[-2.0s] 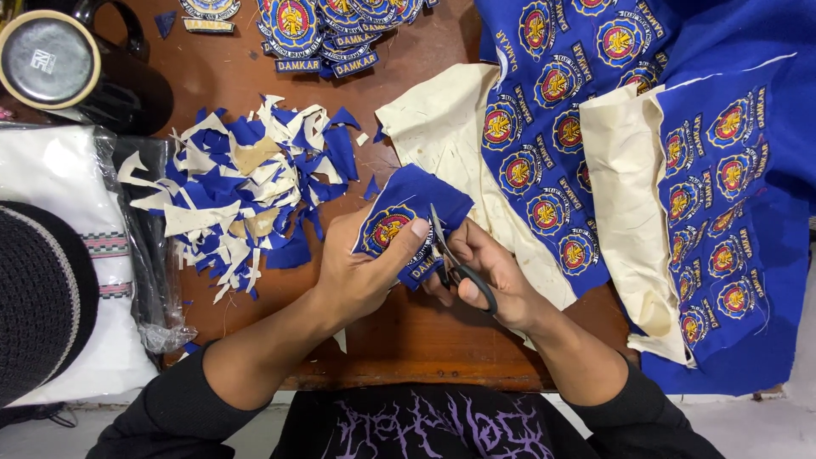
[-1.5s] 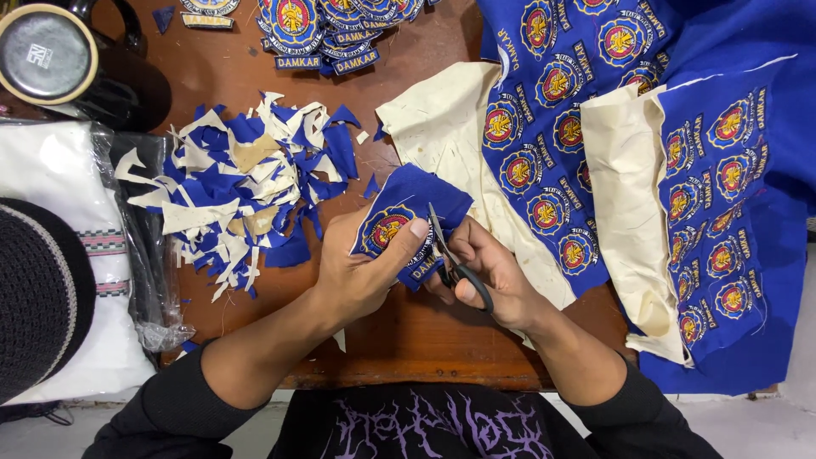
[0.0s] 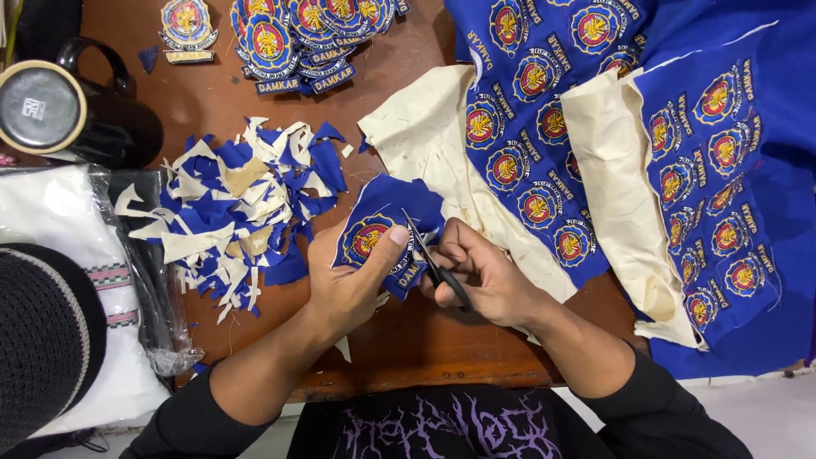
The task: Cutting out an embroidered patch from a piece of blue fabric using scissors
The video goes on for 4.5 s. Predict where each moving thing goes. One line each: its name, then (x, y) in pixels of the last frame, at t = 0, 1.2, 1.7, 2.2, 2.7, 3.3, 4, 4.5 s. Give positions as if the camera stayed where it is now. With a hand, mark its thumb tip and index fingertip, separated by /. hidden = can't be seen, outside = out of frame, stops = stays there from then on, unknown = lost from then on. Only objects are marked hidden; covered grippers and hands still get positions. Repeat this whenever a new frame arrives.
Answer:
blue fabric piece with embroidered patch: (388, 233) (397, 226) (407, 211) (405, 206) (393, 214) (402, 222) (396, 229) (396, 228)
black-handled scissors: (432, 263) (440, 258) (440, 249) (443, 248) (435, 253) (442, 257) (435, 262) (433, 260)
left hand: (400, 238)/(401, 239) (402, 227)/(398, 218) (418, 222)/(419, 232) (419, 223)/(414, 218) (417, 225)/(394, 194) (418, 233)/(411, 222) (416, 239)/(413, 230) (413, 237)/(407, 231)
right hand: (431, 291)/(459, 262) (439, 286)/(465, 258) (431, 272)/(466, 251) (432, 271)/(471, 254) (424, 268)/(462, 249) (432, 288)/(462, 262) stops

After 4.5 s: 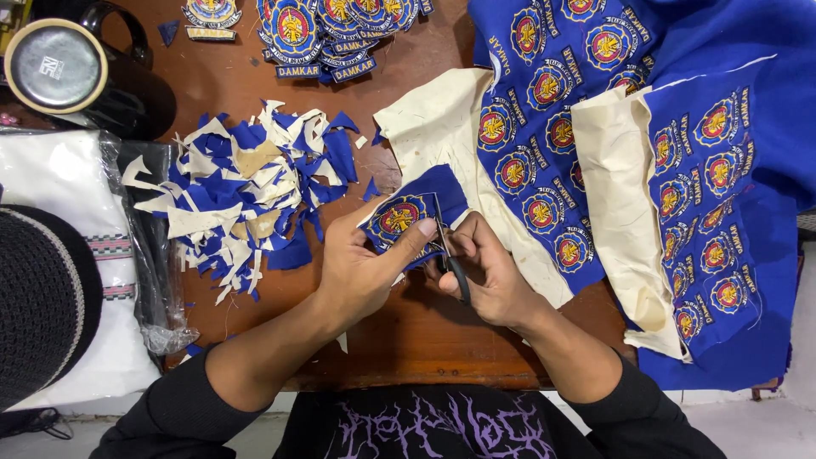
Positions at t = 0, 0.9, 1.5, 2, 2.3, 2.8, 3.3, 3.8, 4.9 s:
blue fabric piece with embroidered patch: (413, 217) (423, 205) (414, 180) (420, 181) (424, 182) (433, 189) stops
left hand: (430, 227)/(423, 220) (436, 227)/(431, 216) (412, 212)/(411, 206) (420, 212)/(420, 201) (419, 210)/(419, 210) (412, 207)/(418, 211) (415, 205)/(416, 214) (416, 203)/(392, 163) (412, 201)/(418, 185)
right hand: (442, 277)/(467, 256) (446, 267)/(476, 256) (432, 270)/(468, 254) (431, 274)/(468, 255) (437, 272)/(470, 255) (439, 286)/(474, 260) (447, 283)/(471, 260) (449, 279)/(476, 258) (475, 277)/(475, 256)

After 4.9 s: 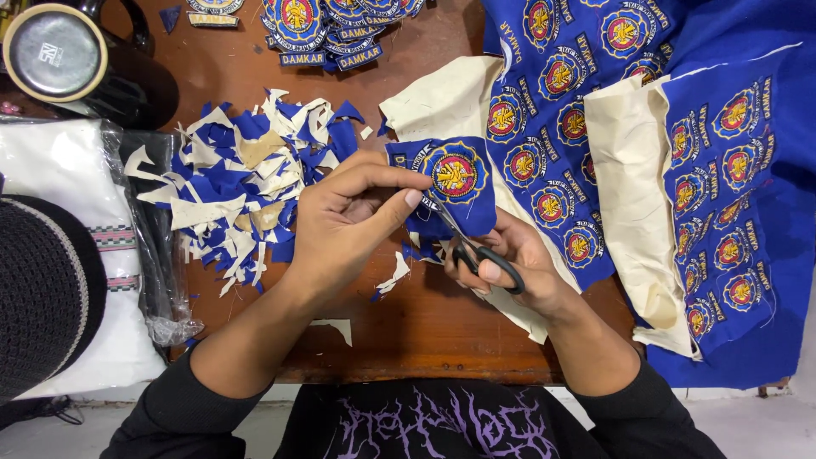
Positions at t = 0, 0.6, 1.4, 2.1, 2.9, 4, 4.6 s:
blue fabric piece with embroidered patch: (445, 182) (447, 187) (446, 187) (445, 187) (451, 195) (453, 197) (443, 180)
left hand: (417, 194)/(424, 178) (419, 194)/(425, 181) (416, 193)/(422, 180) (414, 190)/(420, 177) (417, 198)/(426, 183) (423, 201)/(429, 188) (414, 195)/(384, 162)
right hand: (482, 273)/(482, 251) (479, 274)/(476, 247) (470, 277)/(480, 247) (466, 278)/(474, 250) (468, 277)/(471, 250) (466, 277)/(454, 239) (478, 268)/(492, 244)

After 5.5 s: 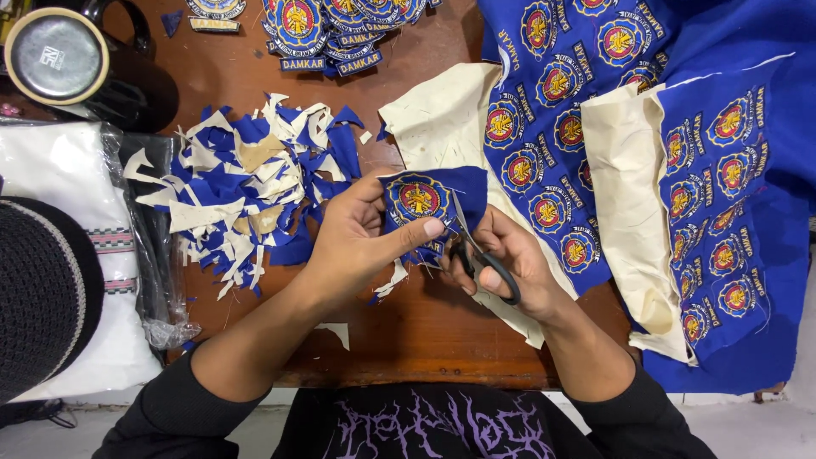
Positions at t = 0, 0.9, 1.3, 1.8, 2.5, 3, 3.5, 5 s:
black-handled scissors: (471, 247) (462, 252) (462, 250) (457, 251) (462, 253) (462, 253) (458, 253) (457, 260)
left hand: (438, 223)/(425, 182) (433, 216)/(422, 183) (433, 217)/(423, 186) (431, 214)/(420, 183) (428, 216)/(421, 187) (432, 223)/(424, 193) (429, 225)/(418, 199) (420, 228)/(419, 221)
right hand: (479, 284)/(489, 256) (468, 289)/(470, 260) (477, 288)/(460, 236) (467, 291)/(447, 229) (474, 290)/(443, 233) (476, 293)/(440, 236) (469, 286)/(437, 217) (465, 292)/(437, 245)

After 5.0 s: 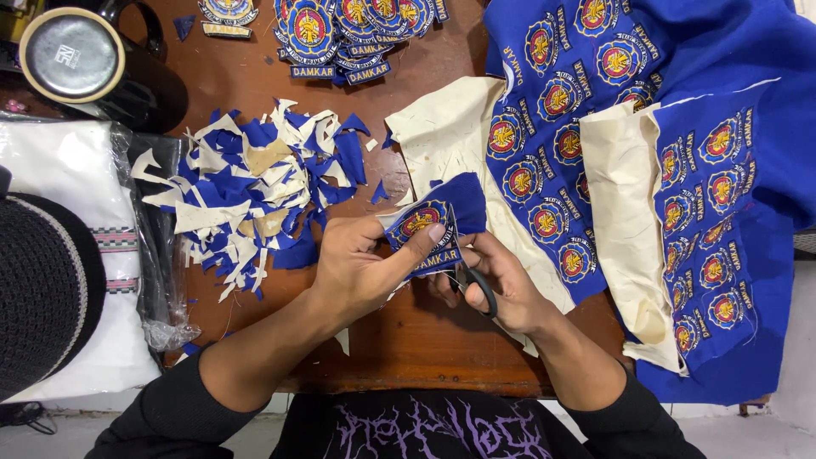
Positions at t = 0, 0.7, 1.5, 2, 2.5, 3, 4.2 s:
blue fabric piece with embroidered patch: (431, 227) (432, 227) (432, 223) (426, 215) (424, 212) (426, 210) (428, 225)
left hand: (428, 233)/(426, 226) (430, 231)/(425, 230) (433, 224)/(431, 231) (429, 208)/(424, 201) (441, 219)/(422, 172) (440, 229)/(424, 180) (436, 235)/(435, 225)
right hand: (470, 296)/(441, 250) (465, 294)/(444, 249) (455, 292)/(451, 246) (453, 290)/(444, 250) (444, 283)/(445, 243) (468, 289)/(444, 252) (472, 297)/(449, 254)

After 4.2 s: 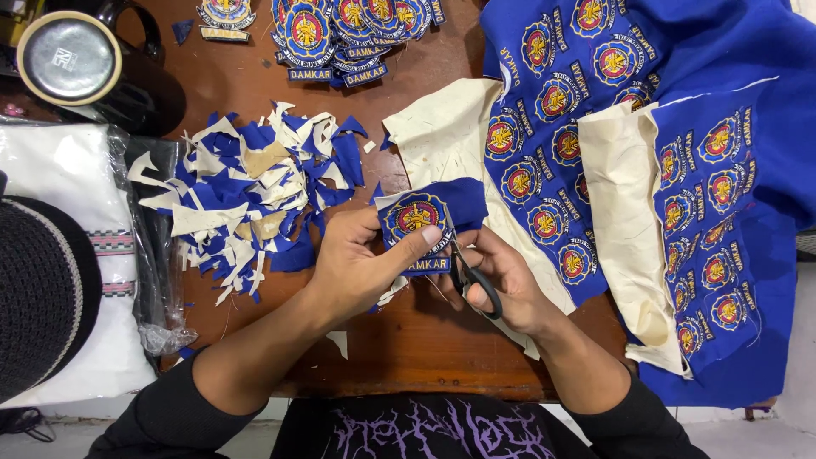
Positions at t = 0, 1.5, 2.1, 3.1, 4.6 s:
blue fabric piece with embroidered patch: (426, 226) (426, 230) (423, 230) (432, 243) (432, 248)
left hand: (434, 236)/(433, 226) (435, 232)/(433, 237) (434, 233)/(430, 235) (446, 249)/(443, 262) (444, 251)/(442, 270)
right hand: (471, 298)/(447, 256) (469, 303)/(443, 252) (465, 301)/(441, 252) (473, 303)/(436, 236) (476, 307)/(435, 245)

